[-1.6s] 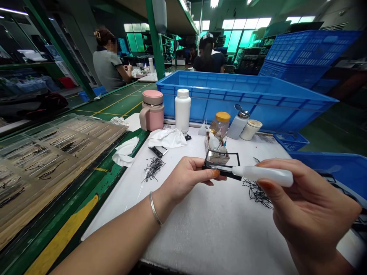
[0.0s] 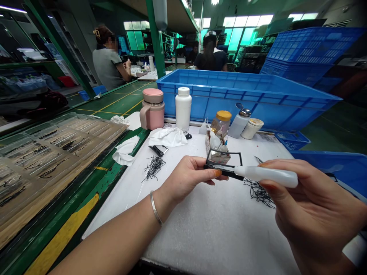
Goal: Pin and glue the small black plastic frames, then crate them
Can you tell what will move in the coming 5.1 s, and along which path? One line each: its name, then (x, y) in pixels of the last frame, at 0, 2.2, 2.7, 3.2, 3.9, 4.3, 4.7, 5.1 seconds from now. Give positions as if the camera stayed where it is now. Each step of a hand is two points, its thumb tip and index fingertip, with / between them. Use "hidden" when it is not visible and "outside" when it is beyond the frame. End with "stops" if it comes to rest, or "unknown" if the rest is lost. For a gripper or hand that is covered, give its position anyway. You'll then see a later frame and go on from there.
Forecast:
black plastic frame: (224, 163) (221, 160) (221, 160) (219, 157) (204, 143) (199, 141) (202, 142) (209, 149)
translucent glue squeeze bottle: (269, 176) hidden hidden (324, 175) (252, 158) (251, 158) (250, 158) (248, 159)
thin metal pick: hidden hidden hidden hidden hidden hidden (229, 141) (279, 135)
left hand: (224, 172)/(228, 172) (220, 168)/(225, 169) (220, 168)/(225, 170) (218, 166)/(223, 166) (204, 152)/(208, 152) (201, 149)/(205, 148) (202, 151)/(207, 149) (209, 158)/(213, 158)

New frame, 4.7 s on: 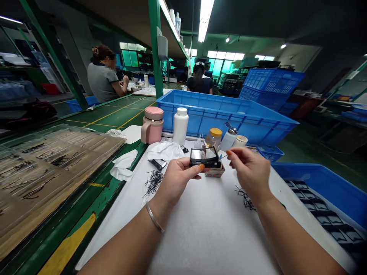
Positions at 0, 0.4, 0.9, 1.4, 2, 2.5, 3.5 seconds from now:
black plastic frame: (205, 157) (211, 164) (216, 169) (215, 168) (215, 168) (215, 168) (209, 163)
thin metal pick: (225, 156) (263, 153) (234, 168) (241, 168) (241, 168) (250, 167) (222, 154)
left hand: (205, 165)/(208, 163) (211, 171)/(214, 171) (217, 177)/(221, 176) (216, 176)/(219, 176) (216, 176)/(219, 176) (215, 176)/(218, 175) (210, 171)/(213, 170)
right hand: (228, 153)/(225, 154) (285, 151)/(282, 152) (247, 165)/(246, 162) (263, 160)/(261, 161) (262, 160)/(261, 161) (281, 158)/(280, 159) (224, 156)/(223, 154)

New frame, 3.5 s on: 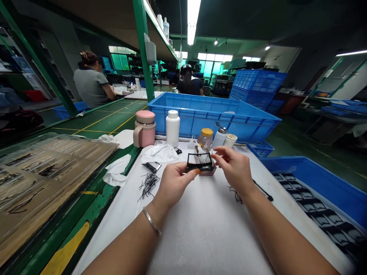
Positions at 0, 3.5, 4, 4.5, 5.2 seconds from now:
black plastic frame: (151, 167) (151, 167) (151, 167) (152, 158) (234, 168)
left hand: (200, 169)/(204, 168) (268, 273)/(285, 269) (144, 174)/(151, 170) (151, 162)/(152, 162) (236, 184)/(238, 181)

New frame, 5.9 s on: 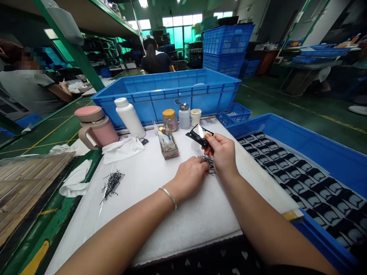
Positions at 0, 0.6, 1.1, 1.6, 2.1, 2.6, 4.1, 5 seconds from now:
black plastic frame: (199, 136) (197, 138) (171, 159) (169, 162) (169, 161) (170, 161) (169, 162) (164, 164)
small black pin: hidden (196, 167) (173, 162) (173, 164) (173, 162) hidden hidden hidden
left hand: (205, 171)/(207, 174) (191, 170)/(198, 171) (172, 166)/(174, 164) (171, 166)/(173, 166) (170, 164)/(174, 163) (171, 166)/(175, 166) (166, 161)/(161, 152) (167, 163)/(165, 155)
right hand: (206, 134)/(205, 144) (202, 136)/(201, 146) (177, 160)/(174, 162) (175, 163)/(171, 164) (176, 163)/(173, 164) (177, 162)/(172, 163) (176, 167)/(174, 167) (173, 169)/(169, 165)

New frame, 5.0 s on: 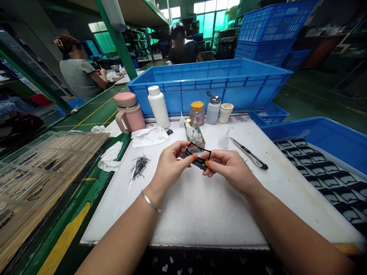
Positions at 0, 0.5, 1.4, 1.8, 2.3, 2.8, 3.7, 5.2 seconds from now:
small black pin: hidden hidden hidden hidden (182, 157) (197, 161) (196, 162) hidden
left hand: (198, 156)/(194, 147) (199, 157)/(197, 148) (130, 151)/(135, 153) (132, 159)/(135, 159) (179, 155)/(181, 157) (191, 162)/(193, 164) (188, 164)/(191, 168) (195, 161)/(193, 163)
right hand: (204, 162)/(198, 158) (205, 163)/(199, 160) (202, 163)/(204, 163) (203, 163)/(204, 163) (203, 160)/(202, 161) (203, 157)/(205, 163) (201, 159)/(200, 162) (200, 165)/(205, 165)

